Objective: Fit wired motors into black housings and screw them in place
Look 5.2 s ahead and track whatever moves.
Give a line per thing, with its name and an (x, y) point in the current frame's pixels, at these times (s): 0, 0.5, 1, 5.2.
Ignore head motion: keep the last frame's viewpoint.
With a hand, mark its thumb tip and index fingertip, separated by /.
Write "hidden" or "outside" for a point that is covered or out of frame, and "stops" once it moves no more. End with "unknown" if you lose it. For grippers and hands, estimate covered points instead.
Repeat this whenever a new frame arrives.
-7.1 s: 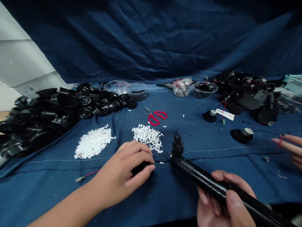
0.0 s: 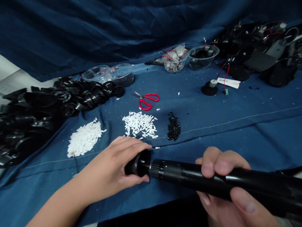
black electric screwdriver: (222, 182) (220, 183) (227, 168) (199, 130)
round black housing with motor: (140, 164) (141, 166) (143, 161) (220, 116)
left hand: (147, 176)/(152, 150) (150, 180)/(153, 154) (147, 181)/(151, 155) outside
right hand: (237, 195)/(223, 176) (235, 193)/(222, 178) (286, 185)/(232, 151) (156, 190)/(169, 185)

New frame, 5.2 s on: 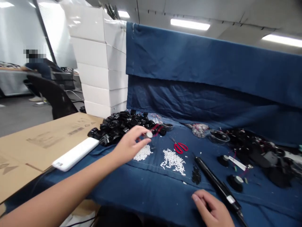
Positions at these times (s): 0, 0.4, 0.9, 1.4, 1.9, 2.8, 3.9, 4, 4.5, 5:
silver motor with red and black wires: (149, 134) (161, 145) (162, 146) (163, 151) (163, 152) (163, 152) (160, 151) (159, 150) (161, 157) (174, 148)
left hand: (150, 139)/(150, 134) (160, 145)/(163, 142) (160, 149)/(163, 144) (161, 155)/(165, 149) (161, 155)/(165, 152) (161, 156)/(165, 152) (160, 154)/(159, 151) (160, 154)/(158, 151) (160, 161)/(160, 159) (153, 143)/(148, 146)
right hand: (193, 195)/(195, 206) (165, 154)/(163, 156) (167, 154)/(164, 149) (166, 155)/(165, 156) (166, 155)/(164, 156) (168, 154)/(167, 154) (170, 153)/(168, 151) (170, 153)/(168, 152) (161, 163)/(161, 157) (178, 145)/(178, 155)

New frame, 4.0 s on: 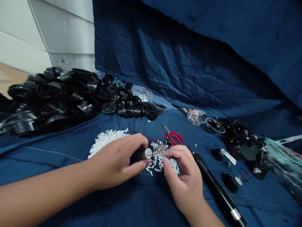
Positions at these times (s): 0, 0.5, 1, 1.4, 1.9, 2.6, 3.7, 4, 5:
silver motor with red and black wires: (147, 153) (149, 167) (177, 154) (178, 157) (175, 158) (174, 160) (177, 153) (181, 151) (180, 165)
left hand: (148, 159)/(145, 154) (147, 174)/(148, 171) (137, 137)/(127, 140) (135, 154)/(136, 150) (138, 150)/(136, 152) (145, 165)/(143, 168) (137, 175)/(137, 179) (137, 178)/(135, 182) (138, 175)/(141, 175)
right hand: (166, 160)/(164, 158) (149, 178)/(150, 168) (186, 150)/(183, 168) (188, 151)/(185, 166) (185, 153)/(177, 159) (182, 153)/(172, 158) (182, 147)/(182, 158) (185, 147)/(187, 159) (184, 153)/(175, 164)

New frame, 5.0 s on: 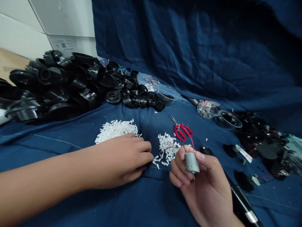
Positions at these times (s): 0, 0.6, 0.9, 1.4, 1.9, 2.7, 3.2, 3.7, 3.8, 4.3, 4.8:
silver motor with red and black wires: (192, 163) (189, 172) (188, 166) (183, 161) (179, 162) (180, 164) (180, 164) (182, 169) (183, 171) (182, 171) (187, 180)
left hand: (143, 167)/(146, 167) (144, 166)/(148, 167) (143, 166)/(141, 169) (144, 166)/(142, 169) (142, 166)/(146, 168) (140, 167)/(148, 169) (141, 167)/(160, 164) (141, 166)/(159, 164) (142, 167)/(159, 163) (140, 167)/(155, 166) (143, 165)/(157, 164)
right hand: (197, 149)/(186, 161) (188, 152)/(180, 171) (186, 149)/(181, 169) (187, 144)/(175, 151) (179, 151)/(172, 151) (179, 150)/(169, 152) (178, 151)/(169, 154) (181, 152)/(170, 158) (182, 153)/(168, 161) (178, 156)/(167, 160) (178, 160)/(167, 161)

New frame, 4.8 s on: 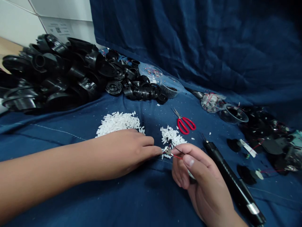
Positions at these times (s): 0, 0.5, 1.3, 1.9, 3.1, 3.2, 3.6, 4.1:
silver motor with red and black wires: (191, 173) (192, 179) (189, 175) (191, 177) (188, 179) (188, 179) (190, 179) (189, 181)
left hand: (145, 157)/(159, 157) (142, 157)/(156, 158) (140, 157)/(154, 159) (143, 159)/(151, 159) (143, 159)/(159, 155) (142, 158)/(160, 153) (145, 157)/(149, 160) (144, 158)/(148, 161)
right hand: (182, 153)/(170, 154) (180, 155)/(173, 159) (177, 149)/(172, 154) (178, 151)/(172, 157) (175, 151)/(171, 156) (175, 152)/(171, 157) stops

